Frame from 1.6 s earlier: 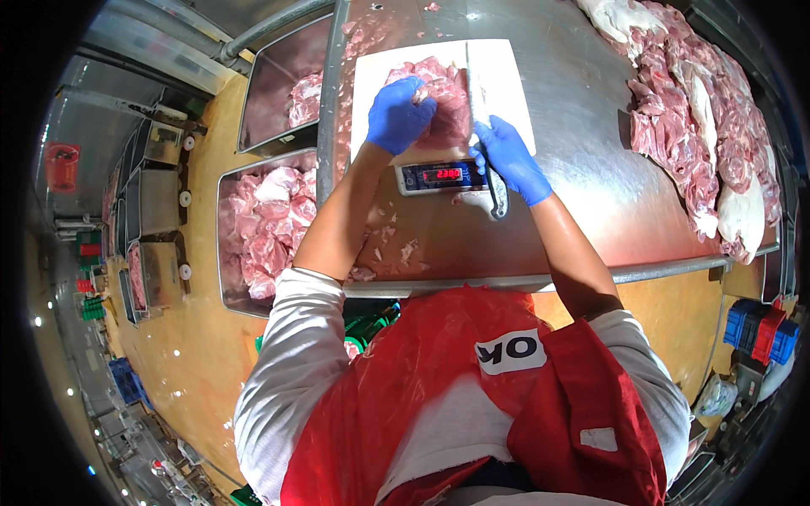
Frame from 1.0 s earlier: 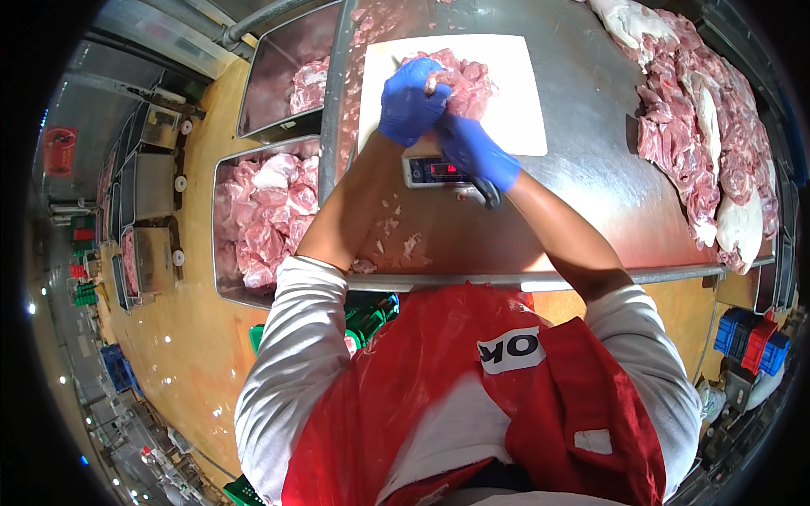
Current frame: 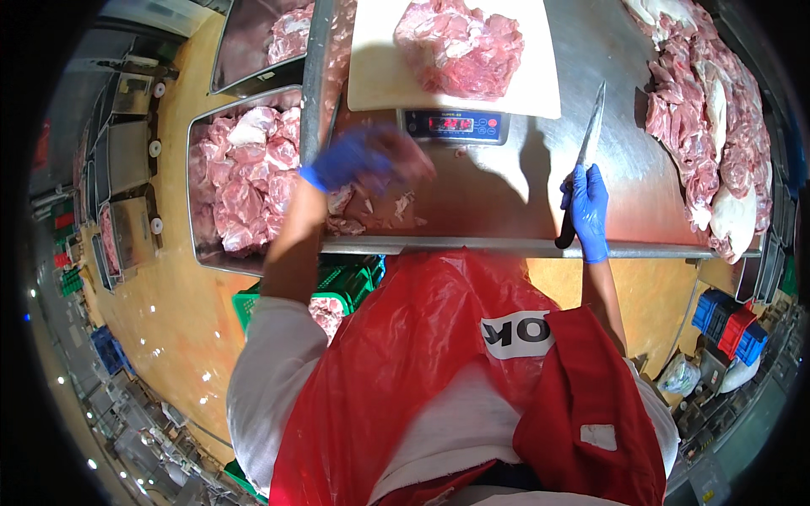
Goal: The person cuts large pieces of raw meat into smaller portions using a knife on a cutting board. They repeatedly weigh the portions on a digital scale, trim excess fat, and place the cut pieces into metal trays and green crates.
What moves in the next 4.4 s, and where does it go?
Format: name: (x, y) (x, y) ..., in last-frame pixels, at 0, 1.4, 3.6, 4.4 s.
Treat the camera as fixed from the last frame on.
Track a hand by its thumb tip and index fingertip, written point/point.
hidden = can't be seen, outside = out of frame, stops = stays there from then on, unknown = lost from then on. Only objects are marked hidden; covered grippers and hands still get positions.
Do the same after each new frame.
black-handled butcher knife: (585, 158) (536, 6) (568, 173) (601, 129)
round portion of raw meat: (459, 48) (472, 54) (496, 42) (496, 42)
left hand: (395, 155)/(410, 147) (447, 112)/(414, 76) (273, 29)/(279, 33) (357, 64)/(354, 50)
right hand: (579, 166)/(572, 177) (526, 6)/(525, 9) (582, 188)/(581, 179) (613, 140)/(613, 132)

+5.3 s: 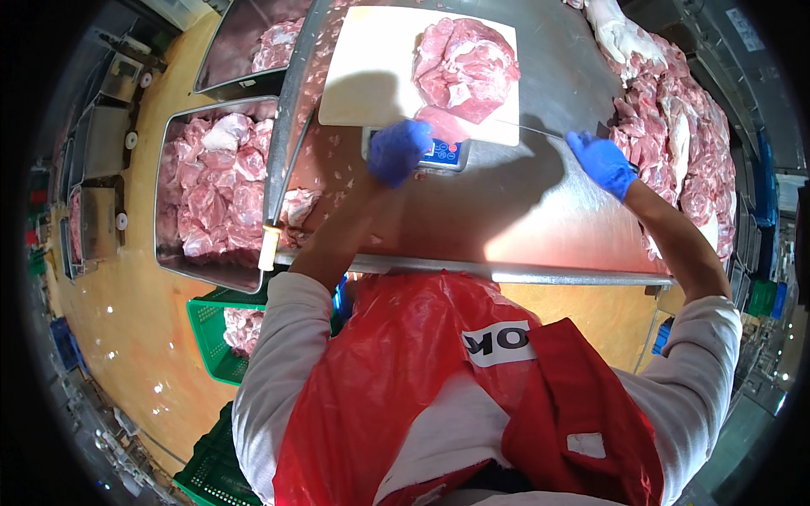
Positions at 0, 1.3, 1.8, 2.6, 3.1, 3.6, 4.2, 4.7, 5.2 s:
black-handled butcher knife: (557, 135) (577, 167) (534, 44) (398, 132) (145, 152) (520, 169) (644, 287) (663, 253) (657, 230)
round portion of raw meat: (464, 67) (464, 67) (464, 67) (361, 183) (156, 209) (202, 231) hidden hidden hidden
large slab of raw meat: (643, 145) (643, 145) (643, 145) (643, 145) (643, 145) (643, 145) (643, 145) (658, 194) (655, 192)
left hand: (431, 143)/(426, 131) (347, 43)/(348, 24) (443, 147)/(432, 132) (347, 163)/(351, 135) (151, 236)/(172, 216) (264, 220)/(269, 203) (615, 171)/(624, 152) (652, 165)/(645, 141) (645, 174)/(637, 148)
right hand: (571, 150)/(565, 138) (568, 182)/(569, 185) (526, 41)/(519, 44) (413, 156)/(407, 154) (139, 157)/(148, 162) (515, 196)/(513, 203) (639, 287)/(632, 287) (657, 253)/(652, 253) (656, 230)/(650, 231)

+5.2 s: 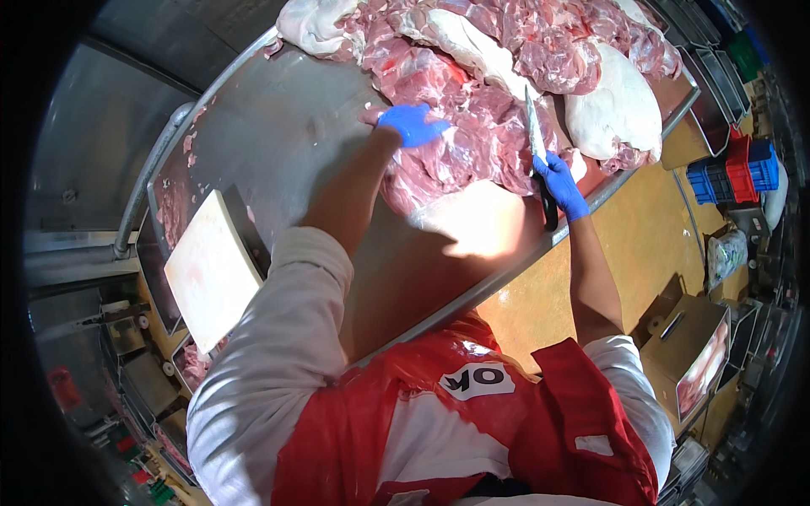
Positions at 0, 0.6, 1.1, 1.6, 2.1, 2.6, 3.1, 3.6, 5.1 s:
black-handled butcher knife: (539, 154) (534, 166) (492, 124) (499, 170) (442, 289) (452, 244) (436, 288) (471, 271) (416, 308)
large slab of raw meat: (462, 145) (425, 196) (396, 211) (402, 215) (411, 233) (395, 236) (396, 240) (392, 249) (425, 233)
left hand: (448, 128)/(426, 105) (450, 271)/(425, 238) (347, 242)/(334, 221) (391, 294)/(357, 273) (377, 292)/(379, 283) (351, 242)/(356, 218) (365, 304)/(363, 287) (319, 242)/(311, 225) (302, 223)/(297, 218)
right hand: (535, 158)/(533, 162) (530, 177)/(527, 170) (487, 135)/(489, 124) (491, 171)/(489, 178) (440, 292)/(435, 295) (450, 230)/(441, 244) (434, 289)/(426, 293) (464, 279)/(464, 281) (388, 286)/(389, 276)

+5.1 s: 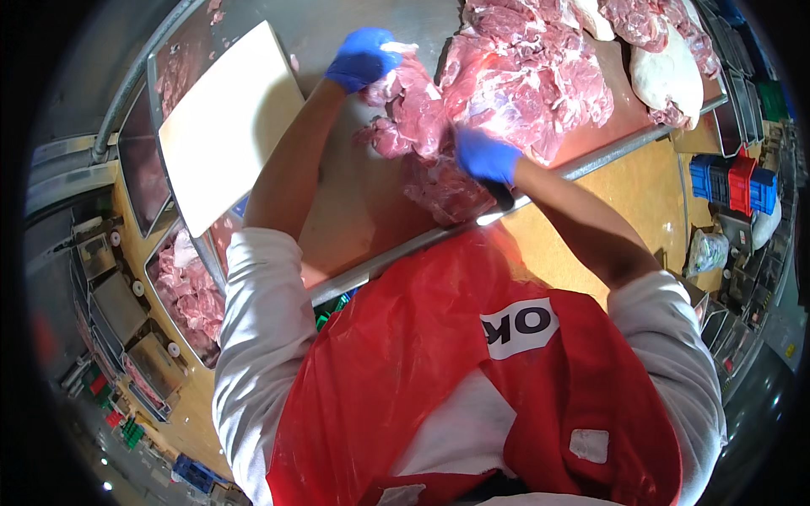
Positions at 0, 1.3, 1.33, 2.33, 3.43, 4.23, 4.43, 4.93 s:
black-handled butcher knife: (489, 185) (444, 215) (442, 219) (491, 172) (592, 139) (559, 96) (554, 94) (541, 81)
large slab of raw meat: (509, 111) (509, 111) (509, 111) (509, 111) (501, 114) (527, 89) (514, 88) (493, 74)
ragged fatty meat offcut: (405, 108) (384, 198) (374, 201) (175, 398) hidden hidden hidden hidden
left hand: (392, 58)/(385, 53) (307, 189)/(307, 183) (299, 193)/(301, 190) (134, 382)/(104, 384) (417, 195)/(428, 184) (475, 139)/(437, 93) (460, 125)/(409, 90) (396, 68)/(359, 63)
right hand: (462, 155)/(463, 145) (424, 190)/(423, 193) (413, 189)/(411, 190) (489, 182)/(489, 184) (587, 147)/(583, 151) (558, 105)/(556, 112) (552, 103)/(548, 108) (535, 85)/(531, 89)

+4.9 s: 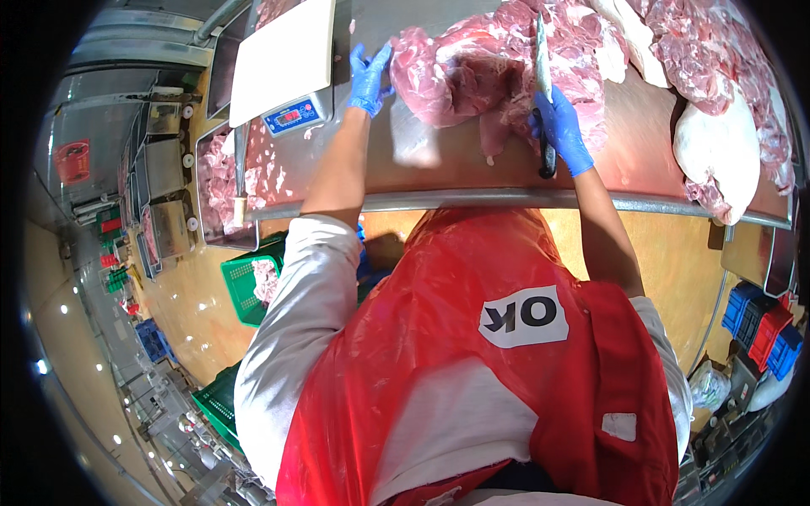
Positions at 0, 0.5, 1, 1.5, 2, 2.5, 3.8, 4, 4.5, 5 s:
black-handled butcher knife: (544, 91) (547, 94) (500, 88) (489, 83) (485, 87) hidden (445, 28) (492, 136) (472, 94) (476, 166)
large slab of raw meat: (502, 76) (504, 72) (510, 75) (502, 69) (504, 64) (504, 58) (510, 52) (492, 58) (523, 65) (523, 65)
left hand: (400, 49)/(382, 40) (474, 96)/(439, 52) (410, 71)/(400, 58) (464, 97)/(405, 56) (460, 92)/(407, 52) (464, 87)/(420, 45) (429, 64)/(411, 29) (421, 67)/(412, 35) (409, 82)/(413, 55) (399, 85)/(393, 65)
right hand: (535, 94)/(533, 97) (539, 97)/(537, 103) (506, 112)/(512, 109) (506, 108)/(511, 104) (499, 118)/(504, 110) (480, 104)/(483, 98) (454, 58)/(459, 58) (458, 84)/(464, 78) (472, 119)/(478, 118) (481, 199)/(486, 192)

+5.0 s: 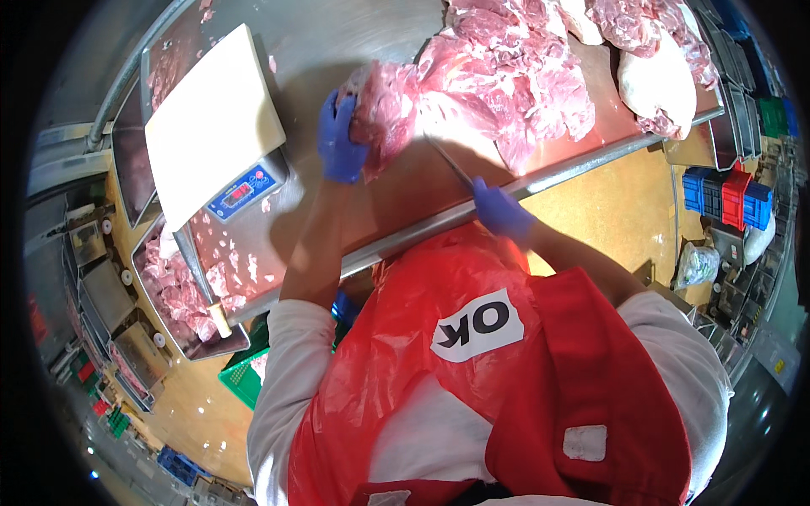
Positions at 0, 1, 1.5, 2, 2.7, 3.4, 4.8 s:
black-handled butcher knife: (461, 173) (415, 137) (349, 42) (211, 114) (188, 81) (190, 97) (223, 66)
thick meat portion with fat cap: (382, 114) (397, 180) (298, 87) (192, 151) (197, 146) (188, 142) (208, 133)
left hand: (370, 112)/(358, 92) (381, 184)/(374, 163) (273, 98)/(260, 56) (161, 162)/(159, 149) (196, 166)/(159, 164) (170, 131)/(161, 108) (206, 156)/(201, 156)
right hand: (478, 204)/(480, 196) (415, 142)/(403, 146) (351, 48)/(341, 57) (230, 140)/(228, 127) (184, 84)/(190, 88) (189, 105)/(198, 109) (213, 71)/(216, 74)

